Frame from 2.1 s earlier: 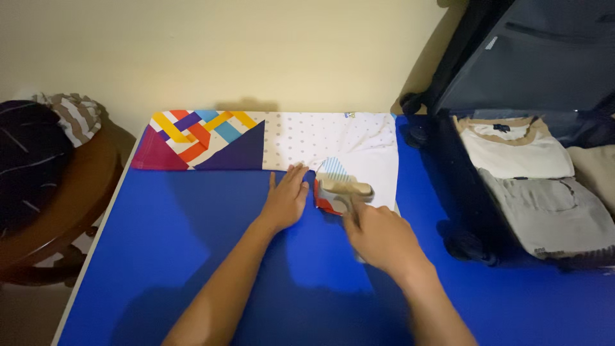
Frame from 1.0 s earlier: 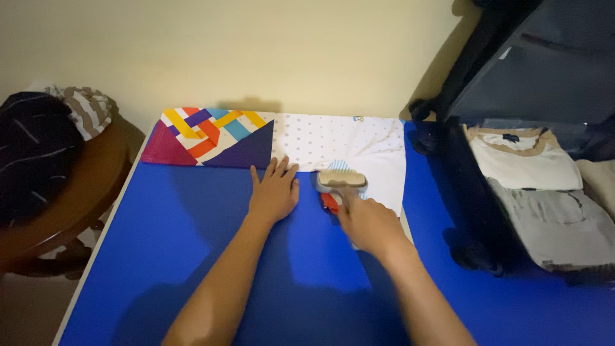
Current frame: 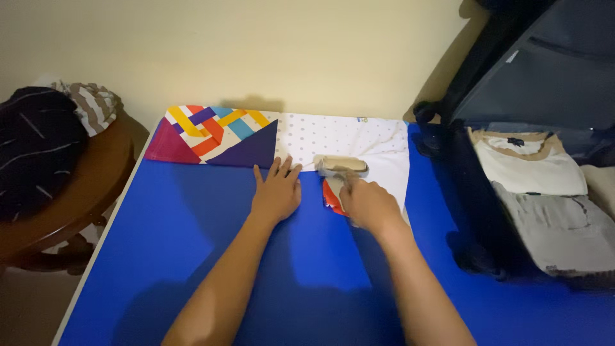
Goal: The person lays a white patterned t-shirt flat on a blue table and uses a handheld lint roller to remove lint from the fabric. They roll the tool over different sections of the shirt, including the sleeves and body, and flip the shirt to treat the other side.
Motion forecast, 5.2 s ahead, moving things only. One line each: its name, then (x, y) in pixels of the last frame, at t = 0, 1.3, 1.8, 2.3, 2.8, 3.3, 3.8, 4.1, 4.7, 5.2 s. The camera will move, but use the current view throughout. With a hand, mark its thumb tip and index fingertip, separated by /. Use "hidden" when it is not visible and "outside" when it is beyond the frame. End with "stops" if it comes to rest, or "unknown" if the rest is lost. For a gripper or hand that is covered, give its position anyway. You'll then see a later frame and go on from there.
white patterned t-shirt: (306, 143) (306, 143) (306, 143) (306, 143) (305, 142) (297, 167) (304, 171) (304, 167) (301, 178) (299, 183)
grey-handled lint roller: (344, 177) (345, 207) (352, 214) (358, 157) (353, 173) (367, 208) (377, 207) (383, 168) (387, 182) (386, 190)
left hand: (297, 184)/(298, 166) (298, 185)/(298, 166) (298, 184)/(300, 166) (300, 184)/(300, 166) (264, 150)/(255, 129) (260, 195)/(243, 172) (278, 198)/(269, 174) (297, 188)/(289, 167) (308, 203)/(293, 172) (306, 214)/(292, 181)
right hand: (347, 191)/(351, 173) (345, 223)/(357, 229) (356, 233)/(360, 221) (368, 180)/(375, 163) (368, 191)/(373, 169) (384, 227)/(386, 202) (393, 230)/(397, 209) (396, 191)/(403, 178) (399, 199)/(408, 178) (400, 214)/(409, 192)

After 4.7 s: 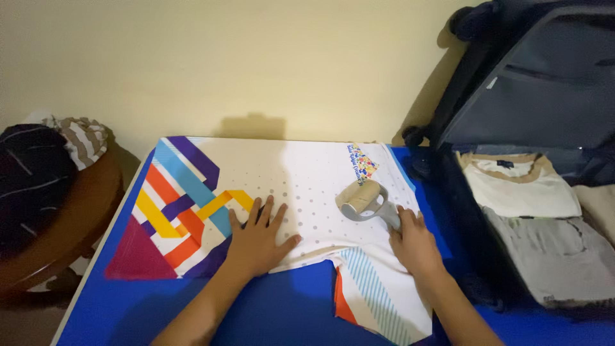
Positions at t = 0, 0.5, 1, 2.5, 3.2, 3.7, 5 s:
white patterned t-shirt: (291, 210) (288, 215) (291, 208) (290, 201) (292, 202) (286, 196) (282, 204)
grey-handled lint roller: (380, 209) (379, 217) (375, 207) (432, 202) (441, 205) (431, 196) (431, 196)
left hand: (298, 237)/(283, 204) (296, 249)/(281, 214) (295, 239)/(281, 208) (338, 248)/(335, 214) (240, 258)/(241, 251) (302, 196)/(300, 187) (314, 190)/(303, 169)
right hand: (393, 227)/(401, 205) (395, 243)/(403, 219) (393, 228)/(398, 206) (431, 227)/(442, 212) (435, 232)/(457, 213) (380, 158)/(384, 149) (351, 139)/(356, 140)

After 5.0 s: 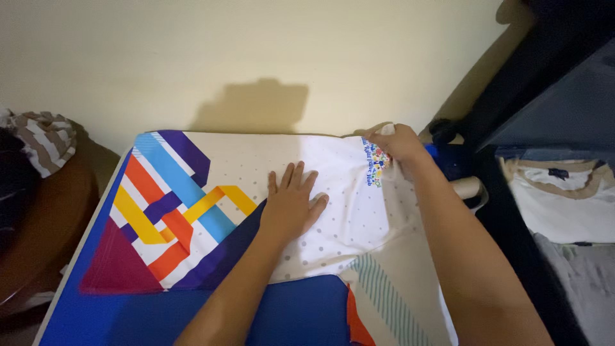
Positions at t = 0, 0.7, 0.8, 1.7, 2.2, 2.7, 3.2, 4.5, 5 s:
grey-handled lint roller: (468, 202) (468, 202) (468, 202) (463, 215) (438, 191) (370, 205) (370, 205) (370, 205) (397, 215)
left hand: (325, 199)/(312, 173) (314, 186)/(310, 170) (290, 177)/(287, 161) (270, 227)/(255, 196) (292, 233)/(279, 201) (291, 233)/(278, 201) (308, 215)/(296, 186) (242, 191)/(223, 164) (375, 296)/(365, 251)
right hand: (370, 136)/(374, 136) (377, 161)/(392, 151) (363, 189)/(379, 162) (453, 235)/(480, 210) (436, 213)/(444, 185) (402, 182)/(397, 180) (412, 148)/(415, 133) (406, 168)/(409, 154) (407, 228)/(414, 213)

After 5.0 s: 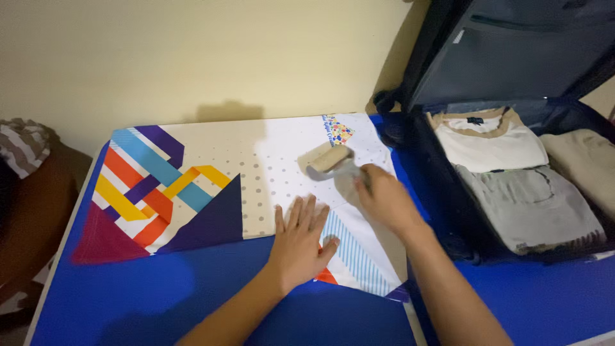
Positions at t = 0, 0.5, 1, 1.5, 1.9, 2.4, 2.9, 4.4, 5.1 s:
grey-handled lint roller: (344, 168) (396, 190) (383, 174) (378, 165) (377, 166) (384, 184) (389, 194) (350, 193) (337, 168)
left hand: (336, 241)/(324, 206) (335, 251)/(337, 227) (334, 253)/(338, 229) (333, 253)/(336, 228) (334, 254)/(337, 228) (333, 252)/(336, 227) (334, 251)/(336, 226) (315, 231)/(310, 212) (314, 231)/(310, 213)
right hand: (354, 179)/(360, 168) (407, 196)/(401, 186) (388, 186)/(390, 182) (382, 181)/(383, 161) (381, 186)/(381, 163) (392, 195)/(394, 187) (399, 205)/(397, 195) (353, 209)/(359, 210) (334, 188)/(339, 162)

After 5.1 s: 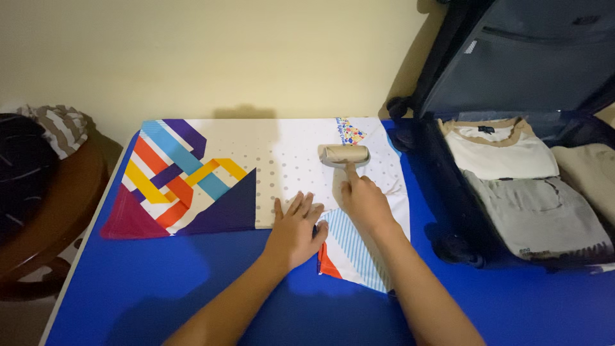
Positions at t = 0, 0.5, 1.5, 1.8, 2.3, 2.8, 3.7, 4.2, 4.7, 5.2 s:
grey-handled lint roller: (348, 165) (347, 161) (353, 192) (352, 188) (353, 199) (335, 204) (320, 201) (314, 181) (307, 166) (306, 166)
left hand: (323, 225)/(319, 208) (324, 225)/(320, 208) (323, 224)/(319, 206) (323, 225)/(319, 207) (323, 224)/(316, 207) (284, 205)/(276, 183) stops
right hand: (344, 185)/(350, 160) (345, 178)/(346, 160) (355, 208)/(360, 207) (350, 203)/(360, 212) (357, 213)/(359, 210) (340, 221)/(344, 218) (319, 216)/(325, 216) (312, 199)/(317, 180) (303, 185)/(308, 161) (301, 183)/(307, 159)

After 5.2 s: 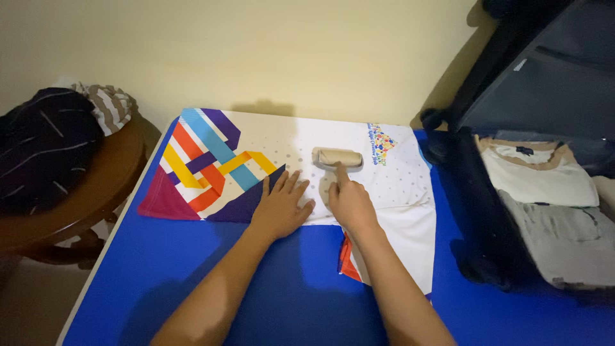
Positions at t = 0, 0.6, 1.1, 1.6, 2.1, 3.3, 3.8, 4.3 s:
grey-handled lint roller: (339, 168) (342, 191) (341, 206) (341, 215) (343, 214) (305, 214) (303, 193) (301, 182)
left hand: (311, 204)/(305, 182) (311, 203)/(305, 180) (310, 203)/(305, 180) (310, 204)/(303, 181) (302, 195)/(303, 182) (268, 207)/(264, 186) stops
right hand: (333, 184)/(340, 161) (342, 206)/(347, 206) (342, 221)/(353, 225) (340, 222)/(352, 226) (344, 224)/(352, 227) (301, 228)/(310, 210) (300, 203)/(305, 200) (296, 193)/(304, 178)

